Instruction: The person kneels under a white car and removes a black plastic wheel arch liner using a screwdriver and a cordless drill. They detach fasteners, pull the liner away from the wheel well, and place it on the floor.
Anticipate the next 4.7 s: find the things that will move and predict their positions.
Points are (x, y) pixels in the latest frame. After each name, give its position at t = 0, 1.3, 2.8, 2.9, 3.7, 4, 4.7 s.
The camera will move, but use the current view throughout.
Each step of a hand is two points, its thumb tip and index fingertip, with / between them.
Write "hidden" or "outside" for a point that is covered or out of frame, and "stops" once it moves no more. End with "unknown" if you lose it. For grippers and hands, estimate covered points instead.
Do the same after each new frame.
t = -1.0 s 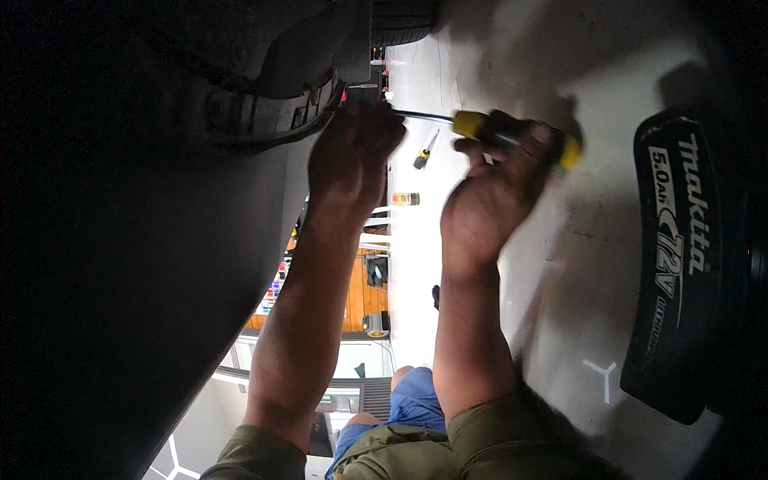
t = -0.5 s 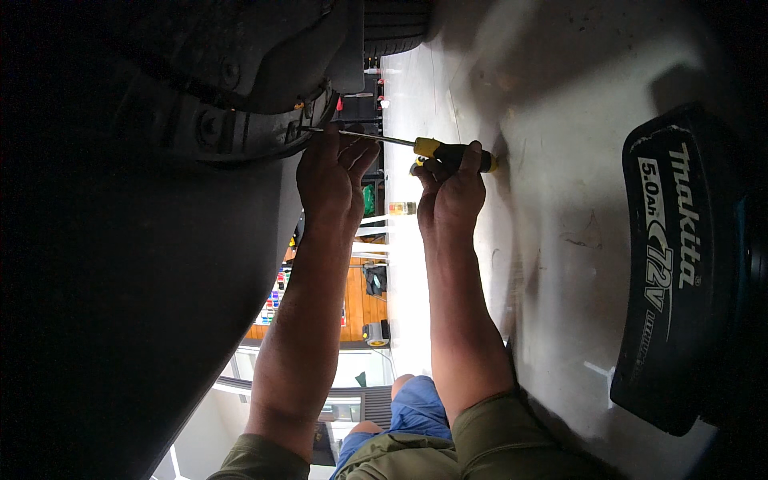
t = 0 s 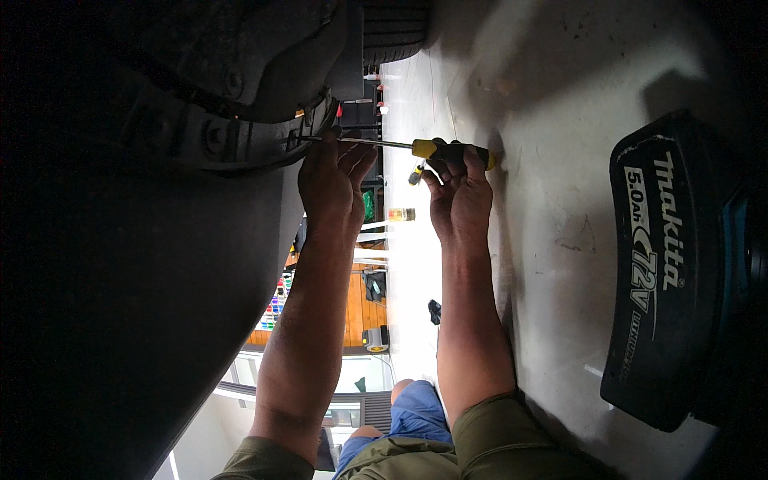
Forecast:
yellow and black screwdriver: (421, 148) (419, 146) (382, 224) (386, 236) (416, 310) (419, 318) (418, 327)
left hand: (328, 138)/(340, 130) (335, 128)/(343, 120) (353, 199)/(353, 199) (356, 209)/(357, 210) (382, 280)/(382, 285) (391, 288)/(391, 289) (386, 299)/(386, 299)
right hand: (472, 151)/(457, 145) (476, 142)/(463, 141) (408, 150)/(413, 130) (386, 145)/(388, 122) (325, 103)/(304, 94) (298, 97)/(281, 97) (298, 97)/(294, 98)

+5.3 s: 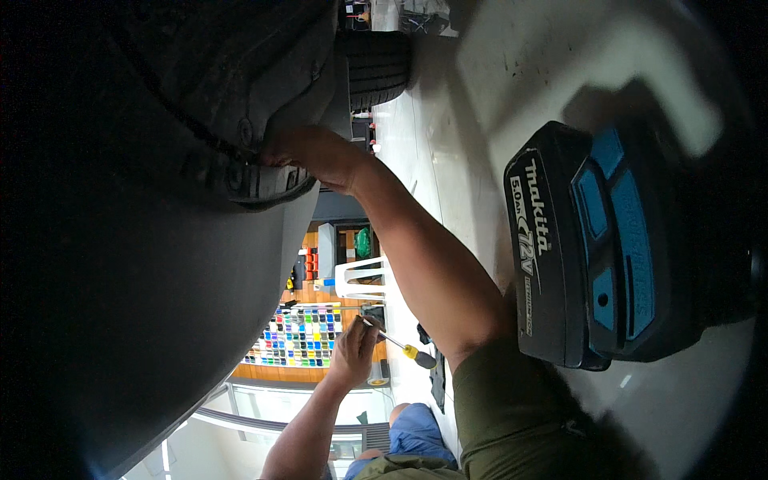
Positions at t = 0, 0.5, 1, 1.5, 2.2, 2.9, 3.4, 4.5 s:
yellow and black screwdriver: (409, 350) (412, 338) (398, 323) (402, 296) (406, 261) (408, 184) (412, 163) (410, 156)
left hand: (375, 329)/(377, 328) (378, 321)/(379, 318) (376, 306)/(375, 304) (371, 247)/(362, 222) (370, 205)/(368, 208) (343, 160)/(352, 162) (344, 160)/(356, 156) (339, 156)/(344, 149)
right hand: (272, 152)/(263, 159) (266, 158)/(254, 164) (258, 173)/(251, 169) (277, 169)/(273, 167) (408, 176)/(407, 177) (455, 191)/(442, 189) (471, 158)/(455, 158) (458, 144)/(440, 150)

